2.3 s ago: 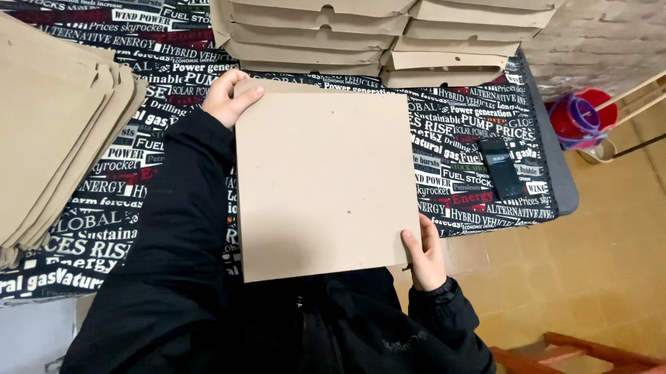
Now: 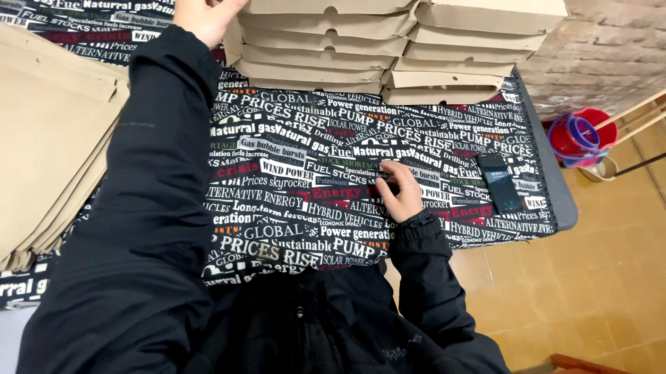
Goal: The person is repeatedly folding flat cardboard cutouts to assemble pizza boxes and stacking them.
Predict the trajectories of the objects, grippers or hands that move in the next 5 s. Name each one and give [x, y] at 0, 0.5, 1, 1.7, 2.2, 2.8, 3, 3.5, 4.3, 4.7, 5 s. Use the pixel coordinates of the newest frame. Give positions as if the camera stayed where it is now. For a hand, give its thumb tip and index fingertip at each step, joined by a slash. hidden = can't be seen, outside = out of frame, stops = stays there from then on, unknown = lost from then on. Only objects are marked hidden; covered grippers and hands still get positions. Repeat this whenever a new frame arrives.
cardboard pizza box lid cutout: [40, 130] [40, 130] [40, 130] [40, 130] outside [77, 187] [172, 194] [173, 220] [289, 188] [290, 188] [299, 183]
right hand: [378, 180]/[381, 165] [376, 181]/[376, 168] [375, 182]/[375, 169] [373, 183]/[374, 169] [371, 184]/[373, 169] [331, 200]/[333, 178] [276, 253]/[267, 233] [260, 285]/[240, 280] [339, 267]/[325, 262] stops

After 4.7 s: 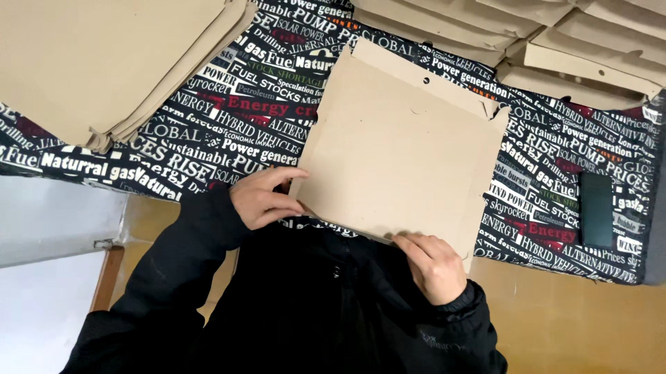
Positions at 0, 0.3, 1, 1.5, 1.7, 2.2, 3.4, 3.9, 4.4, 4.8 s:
left hand: [296, 209]/[302, 211] [305, 207]/[310, 208] [301, 197]/[301, 199] stops
right hand: [406, 246]/[393, 238] [404, 247]/[393, 239] [504, 131]/[511, 128] [497, 113]/[495, 103] [502, 110]/[496, 103] [516, 104]/[514, 102] [517, 86]/[514, 95] [528, 93]/[504, 86] [517, 92]/[504, 95] [512, 95]/[490, 94]

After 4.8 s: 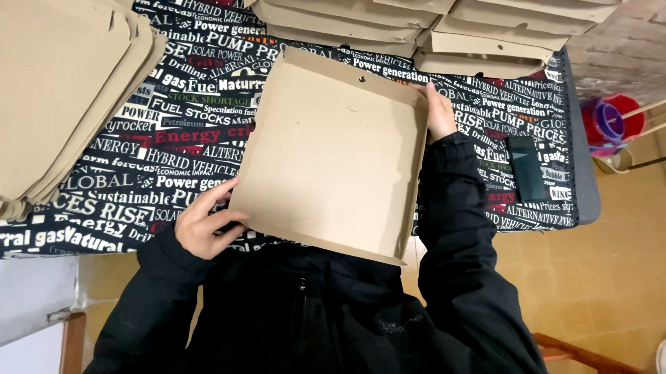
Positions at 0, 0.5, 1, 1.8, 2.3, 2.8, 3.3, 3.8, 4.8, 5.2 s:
cardboard pizza box lid cutout: [333, 158] [321, 151] [337, 91] outside outside outside outside outside outside outside
cardboard pizza box base cutout: [42, 88] [42, 88] [42, 88] [42, 88] [42, 88] [42, 88] [42, 88] [42, 88] outside [199, 136]
left hand: [246, 219]/[245, 218] [234, 227]/[234, 229] [182, 194]/[181, 200] outside outside outside outside outside [75, 116]/[83, 109] [270, 208]/[271, 203]
right hand: [428, 81]/[410, 83] [454, 86]/[447, 80] [459, 126]/[457, 115] outside outside outside outside outside [414, 158]/[411, 150] [324, 206]/[318, 185]

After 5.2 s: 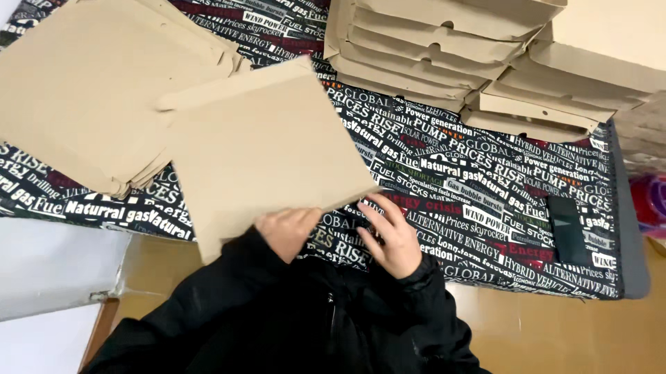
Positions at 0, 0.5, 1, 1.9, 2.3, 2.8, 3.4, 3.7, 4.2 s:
cardboard pizza box base cutout: [265, 151] [327, 183] [346, 176] [341, 177] [362, 174] [374, 174] stops
left hand: [314, 220]/[315, 216] [281, 278]/[285, 244] [253, 253]/[258, 245] [272, 254]/[285, 239] [231, 218]/[238, 192] [276, 192]/[278, 188] [274, 216]/[275, 215] [282, 219]/[283, 216] [305, 227]/[307, 212]
right hand: [362, 226]/[361, 205] [361, 269]/[360, 263] [388, 258]/[387, 252] [387, 254]/[378, 250] [454, 196]/[449, 197] [408, 266]/[413, 242] [415, 255]/[418, 255] [413, 258]/[415, 259] [410, 249]/[413, 248]

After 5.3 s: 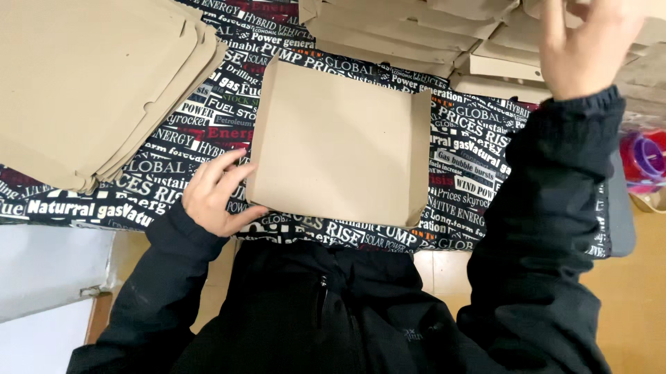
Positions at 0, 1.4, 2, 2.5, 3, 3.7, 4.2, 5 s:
cardboard pizza box lid cutout: hidden [457, 88] [557, 131] [584, 139] [415, 127] [385, 148] [393, 151] [409, 151]
cardboard pizza box base cutout: [338, 143] [280, 139] [331, 143] [371, 149] [340, 147] [314, 146] hidden hidden
left hand: [270, 206]/[253, 166] [328, 164]/[311, 115] [277, 221]/[264, 199] [301, 216]/[296, 218] [328, 216]/[321, 210] [315, 202]/[301, 160] [327, 236]/[315, 172] [322, 221]/[326, 192]
right hand: outside [580, 201]/[574, 143] outside [662, 241]/[665, 232] [361, 175]/[363, 172] [295, 202]/[301, 198] [327, 240]/[337, 199] [471, 242]/[472, 229]

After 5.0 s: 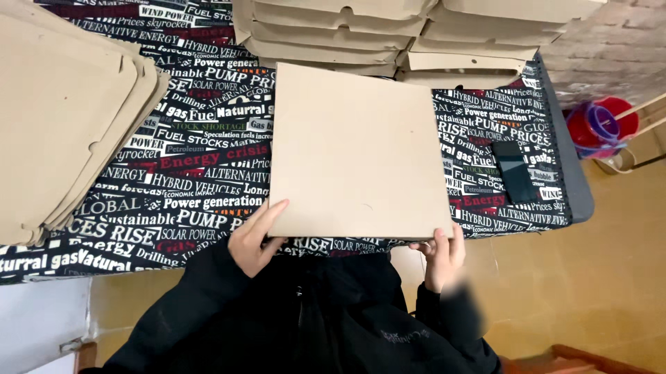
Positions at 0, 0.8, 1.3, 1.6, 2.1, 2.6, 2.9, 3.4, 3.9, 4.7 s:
cardboard pizza box lid cutout: [358, 154] outside outside outside outside outside outside outside outside hidden
flat cardboard pizza box cutout: [44, 119] [44, 119] [44, 119] [44, 119] [44, 119] outside outside [138, 185] [261, 193] [304, 151]
left hand: [288, 234]/[286, 205] [492, 8]/outside outside [452, 36]/outside [106, 141]/[83, 147] [106, 122]/[84, 132] [73, 131]/[80, 129] [162, 236]/[177, 238] [189, 235]/[209, 236] [260, 234]/[260, 235]
right hand: [440, 232]/[439, 219] outside/[654, 19] outside/[608, 14] outside [437, 44]/[446, 26] [362, 98]/[368, 85] [362, 101]/[364, 91] [303, 196]/[290, 148] [302, 266]/[301, 263] [307, 232]/[308, 230]

